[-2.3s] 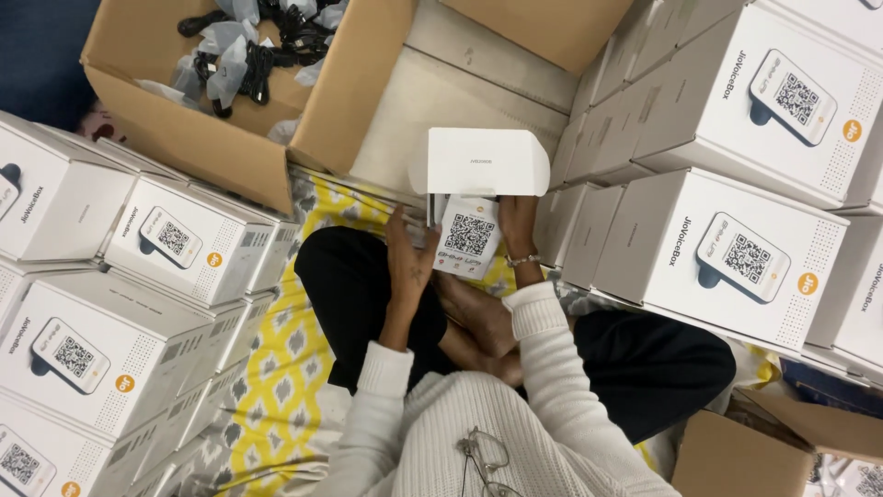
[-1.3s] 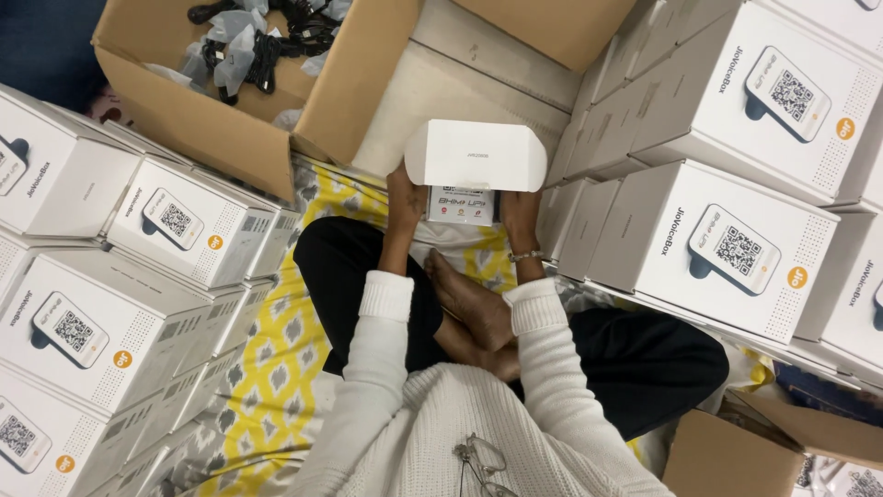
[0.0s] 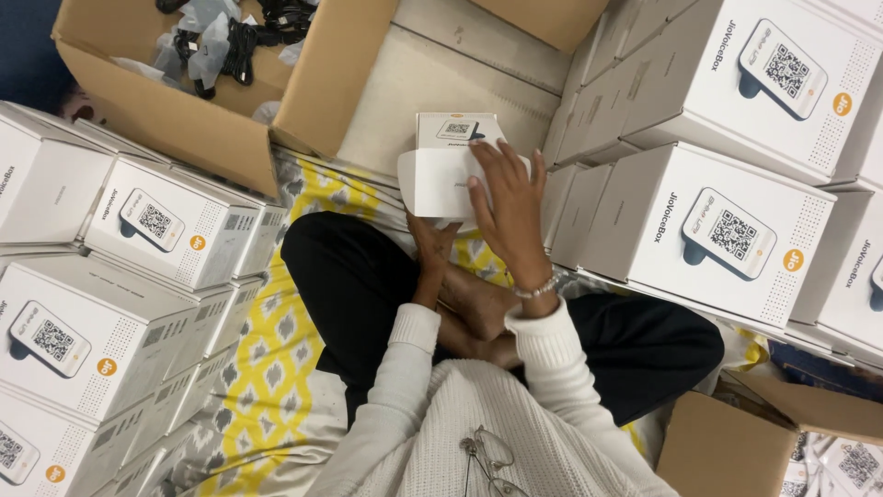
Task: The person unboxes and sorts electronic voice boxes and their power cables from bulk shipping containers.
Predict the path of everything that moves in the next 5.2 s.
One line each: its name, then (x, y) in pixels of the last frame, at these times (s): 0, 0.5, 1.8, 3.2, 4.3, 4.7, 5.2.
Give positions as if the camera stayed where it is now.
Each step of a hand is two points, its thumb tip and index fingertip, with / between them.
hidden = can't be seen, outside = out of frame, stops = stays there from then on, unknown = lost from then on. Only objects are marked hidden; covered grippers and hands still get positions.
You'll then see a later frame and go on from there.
white JioVoiceBox carton: (457, 166) (456, 164) (450, 134) outside hidden hidden hidden
white JioVoiceBox carton: (167, 225) (167, 225) (167, 225) (167, 225) (167, 225) (171, 199) (215, 217)
left hand: (463, 227)/(425, 203) (468, 274)/(454, 265) (411, 140)/(405, 120) outside (524, 137)/(502, 62) (173, 191)/(131, 187) (183, 197)/(148, 206)
right hand: (476, 176)/(476, 151) (453, 205)/(465, 192) (479, 152)/(502, 118) outside unknown

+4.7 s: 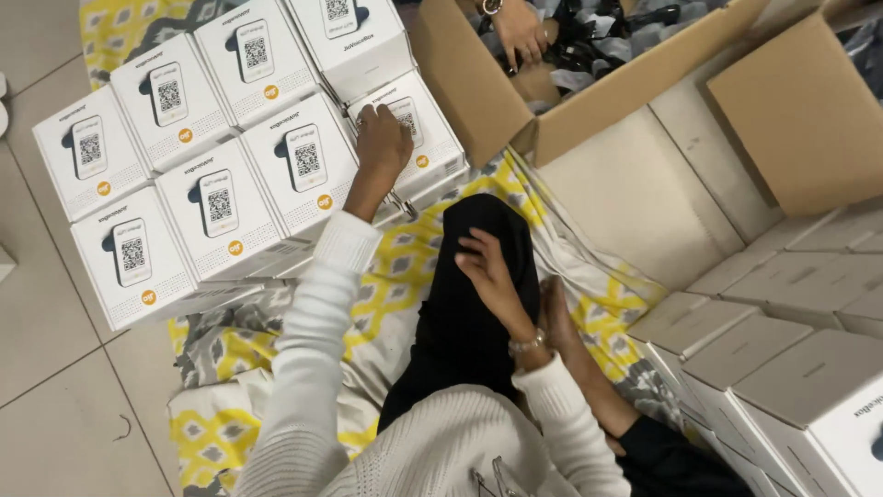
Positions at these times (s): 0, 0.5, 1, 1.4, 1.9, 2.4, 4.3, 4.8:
white JioVoiceBox carton: (408, 134) (418, 163) (558, 222) (635, 250) (658, 248) (641, 253) (626, 243) (648, 247)
plastic-wrapped voice box device with QR face: hidden hidden hidden hidden hidden hidden (861, 20) (557, 288)
left hand: (409, 130)/(386, 109) (402, 137)/(373, 127) (498, 212)/(488, 186) (596, 260)/(578, 252) (560, 272)/(576, 265) (584, 301)/(595, 274) (602, 322)/(609, 290) (537, 302)/(539, 267)
right hand: (466, 263)/(475, 235) (421, 191)/(437, 188) (615, 247)/(592, 229) (596, 294)/(633, 266) (617, 306)/(628, 287) (665, 291)/(667, 277) outside (599, 272)/(624, 262)

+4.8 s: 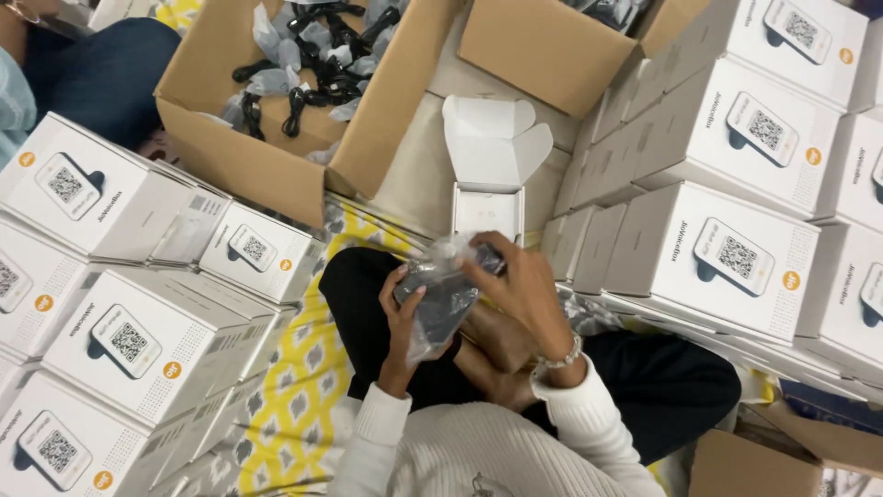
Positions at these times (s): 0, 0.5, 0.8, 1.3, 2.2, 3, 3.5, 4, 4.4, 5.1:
white JioVoiceBox carton: (488, 214) (488, 214) (483, 219) (483, 205) (485, 193) (488, 186) (486, 192) (491, 199) (497, 199) (498, 196)
plastic-wrapped voice box device with QR face: (444, 293) (491, 285) (504, 232) (491, 223) (493, 215) (491, 206) (486, 206) (487, 206) (495, 208) (501, 200)
left hand: (442, 308)/(421, 281) (471, 306)/(476, 290) (466, 266)/(442, 250) (472, 254)/(454, 231) (475, 246)/(451, 221) (471, 245)/(452, 222) (474, 242)/(451, 223) (471, 241)/(448, 223) (477, 252)/(458, 228) (466, 215)/(471, 213)
right hand: (460, 266)/(477, 240) (492, 231)/(515, 235) (475, 176)/(497, 190) (465, 173)/(479, 187) (475, 155)/(486, 175) (479, 146)/(489, 168) (478, 168)/(487, 166) (498, 174)/(499, 166) (500, 236)/(521, 211) (483, 257)/(505, 209)

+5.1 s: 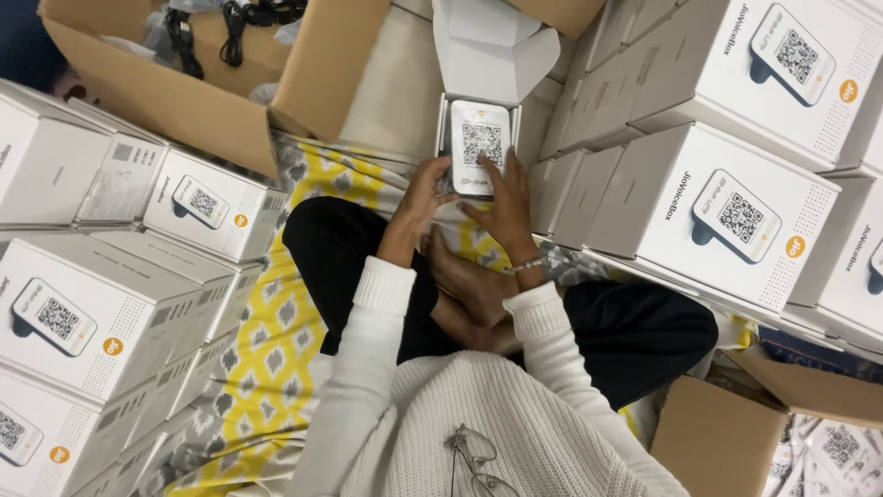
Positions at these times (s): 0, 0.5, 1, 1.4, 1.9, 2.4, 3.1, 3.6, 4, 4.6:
white JioVoiceBox carton: (477, 141) (476, 133) (484, 120) (481, 129) (480, 122) (480, 126) (473, 138) (466, 151) stops
plastic-wrapped voice box device with QR face: (480, 146) (479, 134) (484, 126) (489, 129) (482, 125) (480, 135) (474, 145) (514, 172) stops
left hand: (444, 163)/(450, 160) (422, 160)/(437, 154) (455, 139)/(473, 133) (469, 142)/(477, 146) (445, 129)/(463, 131) (452, 144)/(445, 137) (434, 155)/(432, 154) (494, 247)/(503, 218) (604, 338)/(645, 334) (616, 351)/(642, 342)
right hand: (463, 209)/(485, 155) (490, 170)/(507, 140) (497, 166)/(507, 134) (508, 177)/(500, 135) (493, 177)/(495, 137) (472, 190)/(492, 152) (451, 195)/(483, 158) (574, 322)/(585, 294) (806, 475)/(817, 473) (802, 428)/(825, 426)

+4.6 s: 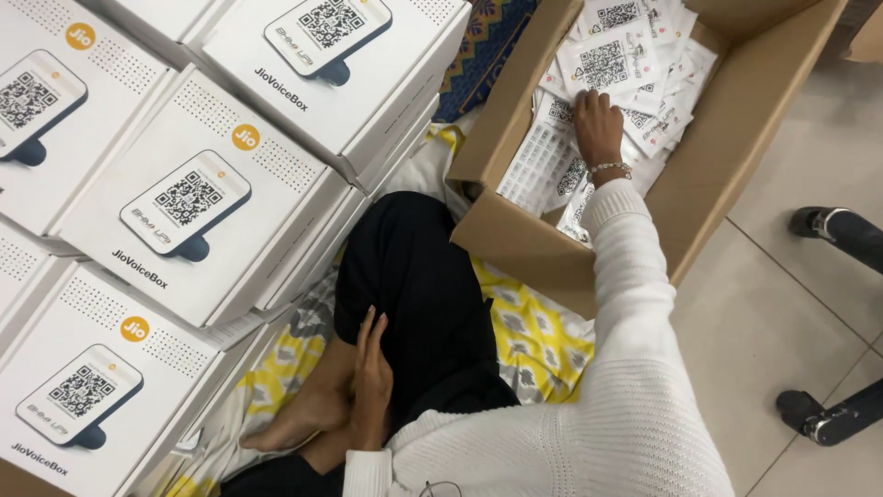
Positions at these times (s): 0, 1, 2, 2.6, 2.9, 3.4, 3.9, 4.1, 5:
white JioVoiceBox carton: (147, 408) (147, 408) (147, 408) (159, 396) (157, 417) (182, 392) (166, 389) (160, 389) (142, 419)
white QR code card: (606, 64) (573, 121) (130, 422) (150, 408) (163, 419) (182, 403) (199, 390) (199, 390) hidden
left hand: (382, 342)/(383, 313) (378, 359)/(371, 334) (144, 444)/(120, 442) (51, 416)/(60, 417) (79, 464)/(103, 445) (187, 418)/(167, 430) (164, 419)/(153, 418) (161, 421)/(156, 418) (198, 427)/(157, 441)
right hand: (585, 110)/(588, 89) (609, 142)/(605, 142) (150, 440)/(117, 431) (141, 423)/(110, 410) (153, 431)/(120, 422) (166, 424)/(161, 404) (174, 367)/(173, 342) (149, 360)/(146, 332) (207, 429)/(195, 395)

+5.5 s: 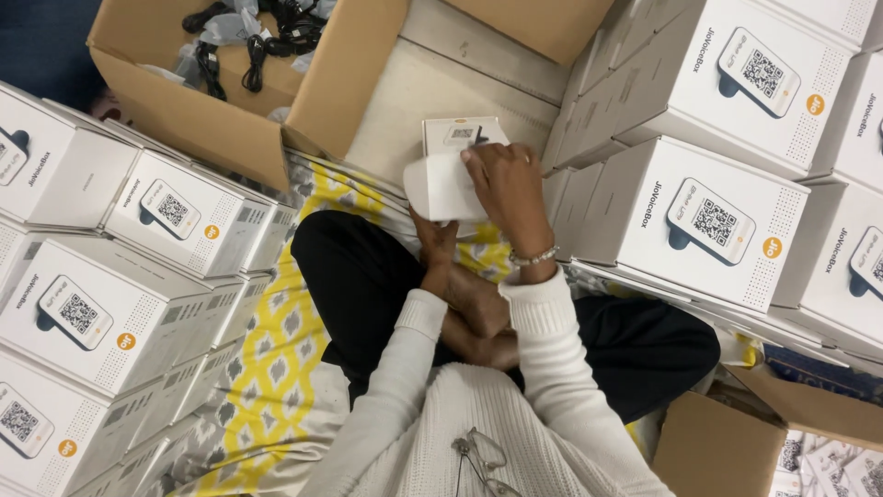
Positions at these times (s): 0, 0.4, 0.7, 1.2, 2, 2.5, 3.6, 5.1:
white JioVoiceBox carton: (461, 168) (463, 175) (469, 175) (455, 171) (447, 144) (431, 181) outside outside
left hand: (465, 217)/(422, 188) (458, 256)/(445, 232) (441, 230)/(428, 225) (413, 176)/(418, 180) (417, 139)/(408, 130) (421, 198)/(400, 196) outside outside
right hand: (468, 158)/(479, 150) (460, 208)/(466, 207) (466, 207)/(500, 181) (498, 184)/(485, 181) (464, 162)/(496, 130) (444, 218)/(454, 205) outside outside

